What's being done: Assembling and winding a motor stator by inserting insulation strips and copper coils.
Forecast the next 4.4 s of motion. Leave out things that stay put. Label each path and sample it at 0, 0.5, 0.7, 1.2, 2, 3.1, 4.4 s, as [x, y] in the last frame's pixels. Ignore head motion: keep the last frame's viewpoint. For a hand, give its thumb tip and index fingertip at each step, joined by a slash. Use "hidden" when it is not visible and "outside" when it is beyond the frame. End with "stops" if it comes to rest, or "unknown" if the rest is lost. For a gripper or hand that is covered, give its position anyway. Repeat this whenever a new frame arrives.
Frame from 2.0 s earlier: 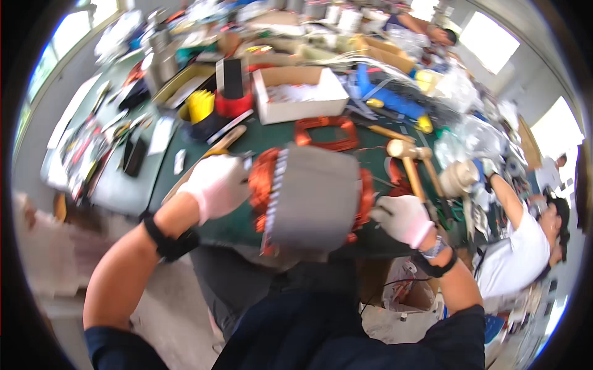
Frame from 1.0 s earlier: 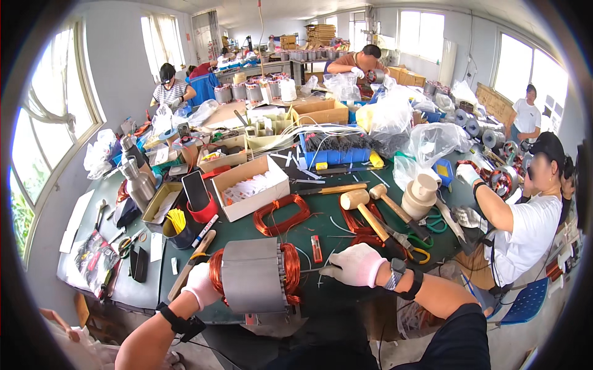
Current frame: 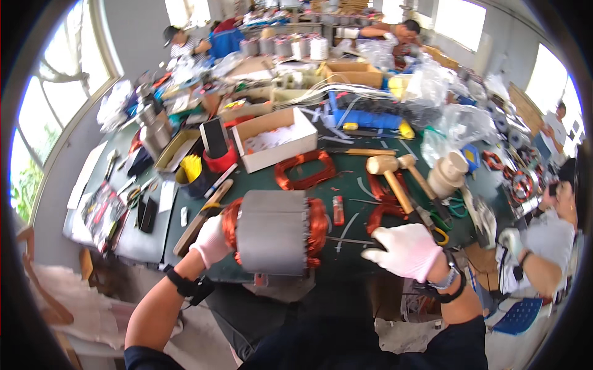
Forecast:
grey motor stator with copper coils: [272, 231] [286, 232] [286, 232] [288, 231] [279, 233] [290, 231] [284, 233]
flat grey slot tool: hidden [378, 238] [342, 239] [239, 233] hidden hidden [217, 211]
left hand: [235, 235]/[236, 225] [221, 233]/[218, 227] [214, 236]/[216, 236] [229, 244]/[233, 233] [229, 240]/[237, 227] [233, 244]/[241, 228] [207, 222]/[207, 213]
right hand: [365, 252]/[384, 245] [386, 247]/[384, 246] [411, 237]/[408, 241] [362, 177]/[356, 166] [338, 184]/[329, 180] [324, 188]/[316, 183] [326, 188]/[314, 182]

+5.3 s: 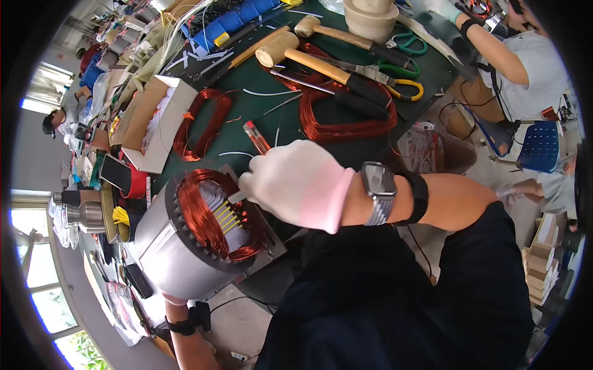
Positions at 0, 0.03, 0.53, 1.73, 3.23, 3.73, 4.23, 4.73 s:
grey motor stator with copper coils: [192, 233] [190, 234] [196, 237] [244, 178] [186, 243] [188, 240] [191, 234] [189, 231]
flat grey slot tool: [236, 197] [235, 198] hidden [144, 253] [171, 260] stops
left hand: [174, 258]/[166, 239] [175, 257]/[167, 237] [173, 273]/[165, 253] [155, 270]/[146, 261] [204, 278]/[196, 266] [174, 273]/[153, 265] [186, 284]/[151, 279] [186, 270]/[155, 279]
right hand: [264, 191]/[263, 184] [261, 192]/[261, 186] [256, 201]/[257, 194] [145, 150]/[136, 127] [263, 251]/[258, 227] [233, 250]/[241, 232] [277, 229]/[280, 216] [229, 190]/[235, 177]

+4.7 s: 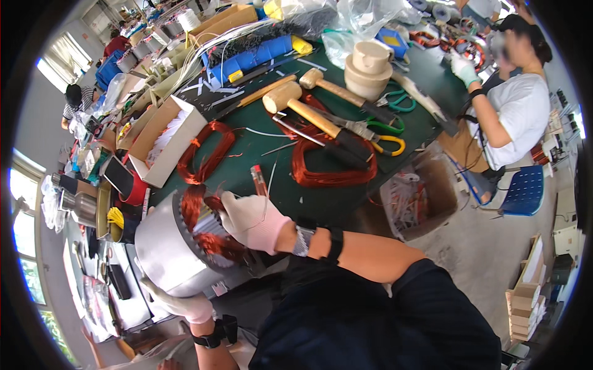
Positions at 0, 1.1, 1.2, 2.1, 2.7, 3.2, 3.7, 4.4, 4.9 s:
grey motor stator with copper coils: [185, 240] [191, 202] [191, 202] [191, 202] [191, 202] [191, 202] [212, 185] [173, 216] [169, 216]
flat wooden stick: [140, 259] [140, 259] [140, 259] [171, 280] [179, 288] [150, 266] [241, 202] [293, 205] [301, 183]
large wooden mallet: [307, 113] [312, 103] [308, 102] [101, 100] [212, 251] [210, 223] [310, 168] [324, 173] [348, 149]
left hand: [172, 277]/[143, 278] [246, 265]/[232, 266] [202, 268]/[193, 265] [187, 301]/[174, 296] [199, 308]/[185, 308] [221, 303]/[210, 281] [274, 228]/[253, 213] [310, 247]/[315, 237] [273, 218]/[268, 209]
right hand: [224, 214]/[230, 204] [347, 118]/[356, 112] [346, 119]/[351, 122] [261, 221]/[255, 214] [260, 293]/[265, 278] [263, 290]/[254, 270] [318, 258]/[308, 240] [357, 228]/[354, 208] [366, 214]/[366, 203]

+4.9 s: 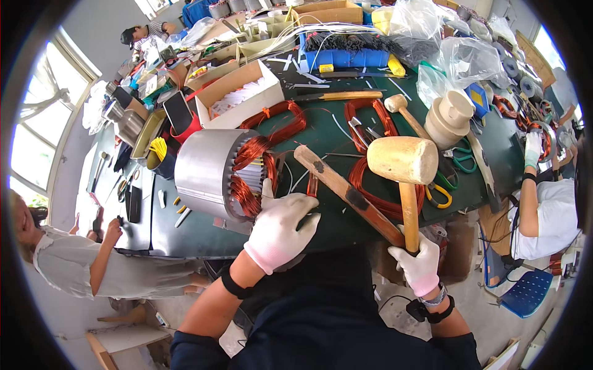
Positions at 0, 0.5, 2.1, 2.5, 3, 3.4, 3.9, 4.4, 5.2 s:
flat wooden stick: [352, 196] [350, 199] [323, 187] [279, 174] [324, 215] [325, 234] [326, 241] [159, 242] [161, 199]
large wooden mallet: [406, 185] [409, 182] [372, 187] [324, 205] [326, 174] [328, 193] [330, 184] [423, 133] [416, 134]
left hand: [314, 217]/[314, 206] [326, 219]/[319, 212] [370, 226]/[369, 225] [360, 222]/[360, 218] [364, 245]/[362, 242] [361, 269]/[362, 263] [366, 272]/[360, 272] [119, 248]/[132, 238] [270, 241]/[261, 220]
right hand: [393, 248]/[397, 238] [397, 250]/[400, 227] [397, 243]/[401, 225] [382, 227]/[387, 213] [388, 215]/[400, 201] [385, 233]/[399, 219] [386, 222]/[399, 210] [450, 178]/[458, 166] [378, 176]/[383, 161]

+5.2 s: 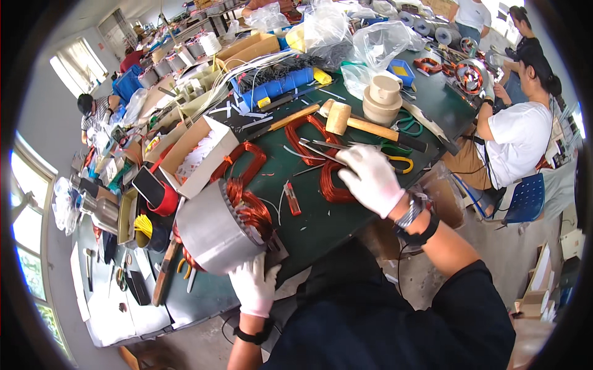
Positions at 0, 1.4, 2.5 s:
left hand: [277, 269]/[261, 253] [166, 241]/[178, 237] [152, 235]/[172, 223]
right hand: [343, 172]/[342, 158] [326, 224]/[328, 218] [288, 241]/[294, 239]

